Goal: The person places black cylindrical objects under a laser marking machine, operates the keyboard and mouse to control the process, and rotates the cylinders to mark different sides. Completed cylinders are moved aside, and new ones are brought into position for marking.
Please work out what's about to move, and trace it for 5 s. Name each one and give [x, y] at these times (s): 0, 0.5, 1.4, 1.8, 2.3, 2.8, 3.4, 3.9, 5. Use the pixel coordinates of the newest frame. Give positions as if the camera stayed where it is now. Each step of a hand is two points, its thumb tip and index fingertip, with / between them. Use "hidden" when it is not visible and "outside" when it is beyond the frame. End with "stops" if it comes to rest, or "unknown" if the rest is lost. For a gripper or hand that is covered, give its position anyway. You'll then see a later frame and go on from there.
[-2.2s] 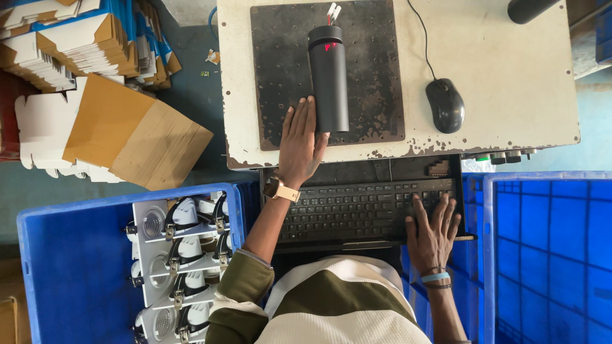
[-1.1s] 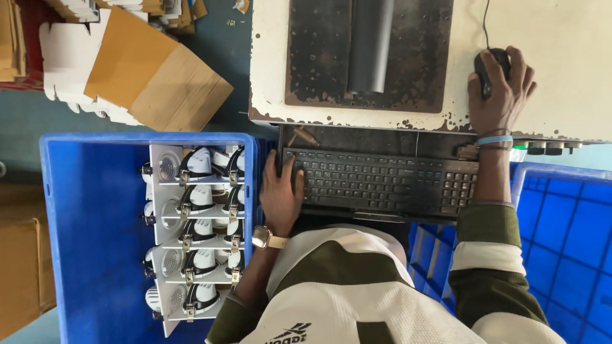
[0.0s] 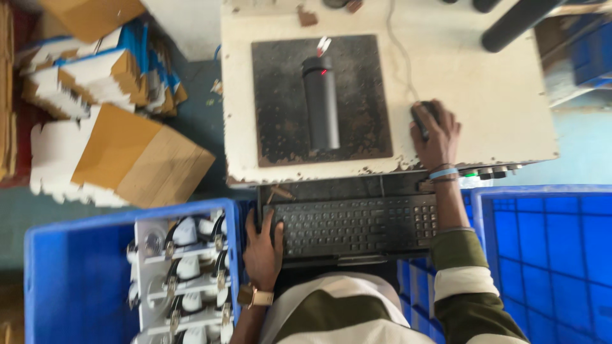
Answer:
left hand: [281, 224]/[272, 209] [281, 226]/[275, 209] [281, 225]/[275, 210] [280, 225]/[274, 210] [283, 226]/[276, 209] [285, 226]/[278, 210] [286, 226]/[279, 210] [285, 226]/[259, 206] [285, 225]/[256, 209]
right hand: [412, 126]/[415, 106] [408, 126]/[414, 106] [408, 126]/[414, 106] [408, 127]/[414, 107] [411, 126]/[416, 107] [417, 127]/[419, 109] [417, 127]/[420, 109] [402, 222]/[404, 216] [399, 229]/[411, 212]

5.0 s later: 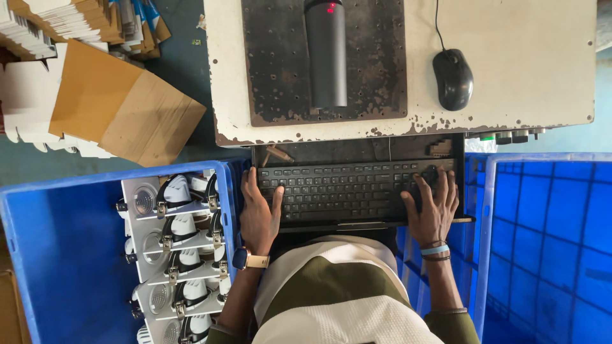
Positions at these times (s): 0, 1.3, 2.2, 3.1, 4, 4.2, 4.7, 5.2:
black wired computer mouse: [453, 79] [453, 79] [453, 79] [447, 66] [444, 69] stops
left hand: [281, 187]/[250, 169] [281, 186]/[250, 168] [281, 185]/[251, 166] [269, 183]/[259, 169] [276, 186]/[271, 171] stops
right hand: [402, 192]/[416, 176] [402, 191]/[414, 174] [429, 116]/[454, 94] [426, 76]/[434, 52] [426, 78]/[435, 54] stops

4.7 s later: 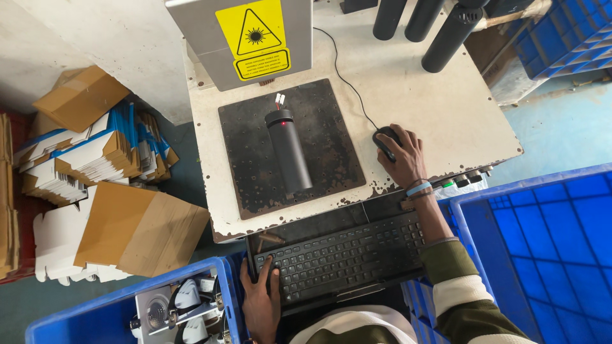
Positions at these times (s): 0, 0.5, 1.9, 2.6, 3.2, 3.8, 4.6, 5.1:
right hand: [379, 153]/[379, 136] [381, 153]/[380, 136] [383, 151]/[382, 134] [380, 152]/[379, 135] [380, 152]/[380, 135] [380, 152]/[379, 135] [388, 173]/[393, 157] [395, 188]/[400, 175]

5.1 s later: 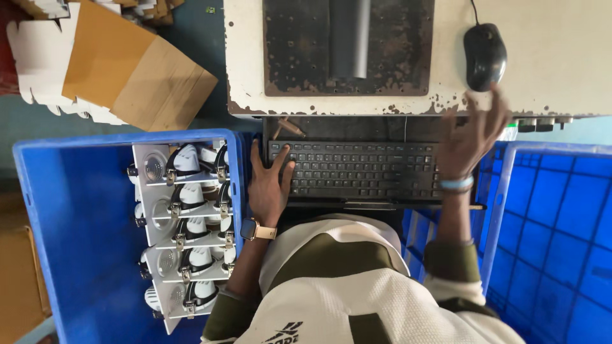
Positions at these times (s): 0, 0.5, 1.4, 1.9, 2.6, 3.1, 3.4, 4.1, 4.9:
black wired computer mouse: [485, 57] [485, 57] [485, 57] [485, 57] [485, 57] [485, 57] [485, 57] [478, 49] [476, 43]
left hand: [292, 164]/[286, 149] [294, 164]/[286, 147] [291, 165]/[283, 148] [291, 163]/[284, 148] [293, 163]/[286, 148] [292, 162]/[286, 146] [284, 160]/[271, 142] stops
right hand: [448, 109]/[463, 94] [395, 186]/[402, 177] [399, 190]/[427, 169] [401, 189]/[428, 168] [402, 187]/[427, 167] [400, 186]/[429, 164] [411, 168]/[441, 146] [451, 61]/[468, 33] [453, 54]/[466, 26]

